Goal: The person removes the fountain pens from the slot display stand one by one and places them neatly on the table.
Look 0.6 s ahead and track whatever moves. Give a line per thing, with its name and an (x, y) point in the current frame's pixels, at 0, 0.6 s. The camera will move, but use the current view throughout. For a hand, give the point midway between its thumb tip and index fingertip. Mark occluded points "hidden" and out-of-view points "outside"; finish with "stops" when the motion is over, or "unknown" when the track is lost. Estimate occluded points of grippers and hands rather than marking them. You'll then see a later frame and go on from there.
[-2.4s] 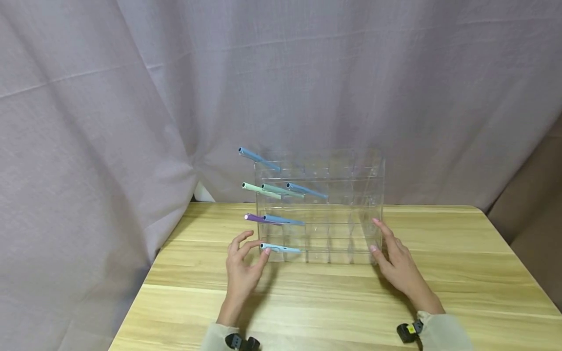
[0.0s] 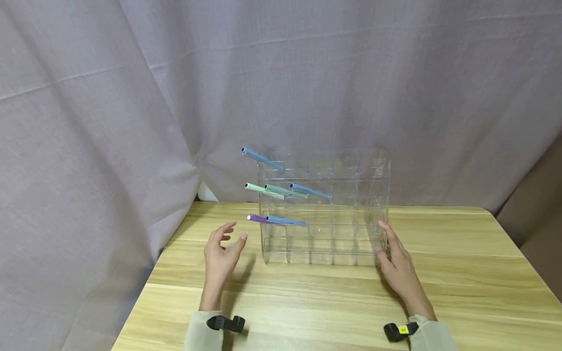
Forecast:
pale blue fountain pen: (224, 265) (220, 277)
left hand: (250, 229) (268, 214)

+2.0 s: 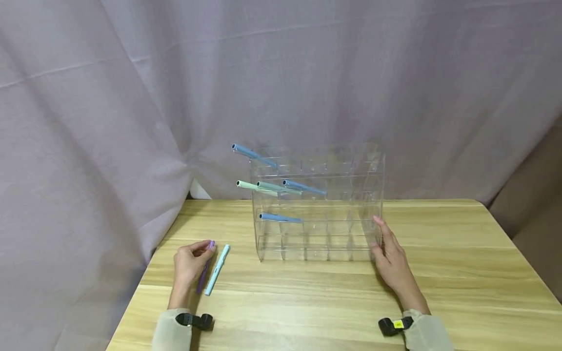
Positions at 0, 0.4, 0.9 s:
left hand: (223, 243) (225, 242) (248, 227)

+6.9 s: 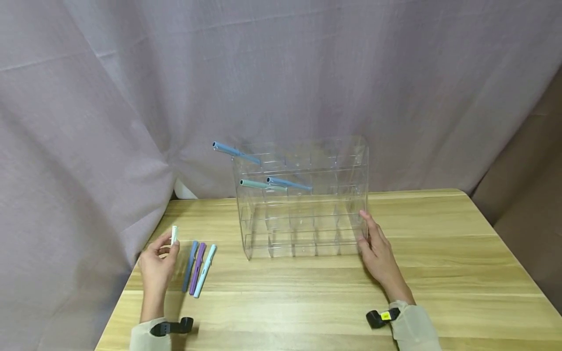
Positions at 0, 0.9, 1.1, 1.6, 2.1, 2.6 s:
pale green fountain pen: (174, 242) (182, 255) (182, 255) (181, 260) (179, 266) (179, 266)
left hand: (186, 236) (194, 249) (194, 248) (210, 226) (244, 190) (253, 181)

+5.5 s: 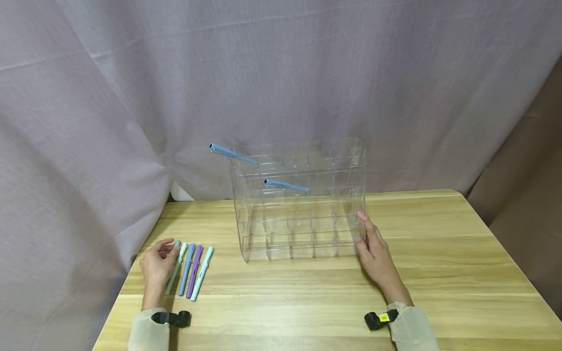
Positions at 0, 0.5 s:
left hand: (186, 241) (216, 212)

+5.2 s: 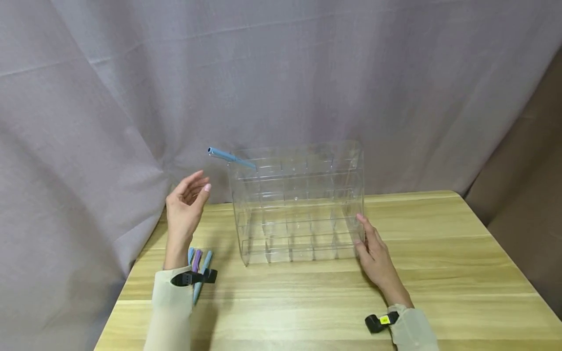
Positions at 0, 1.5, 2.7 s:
blue fountain pen: (232, 159) (202, 235) (209, 258)
left hand: (217, 180) (214, 219) (222, 252)

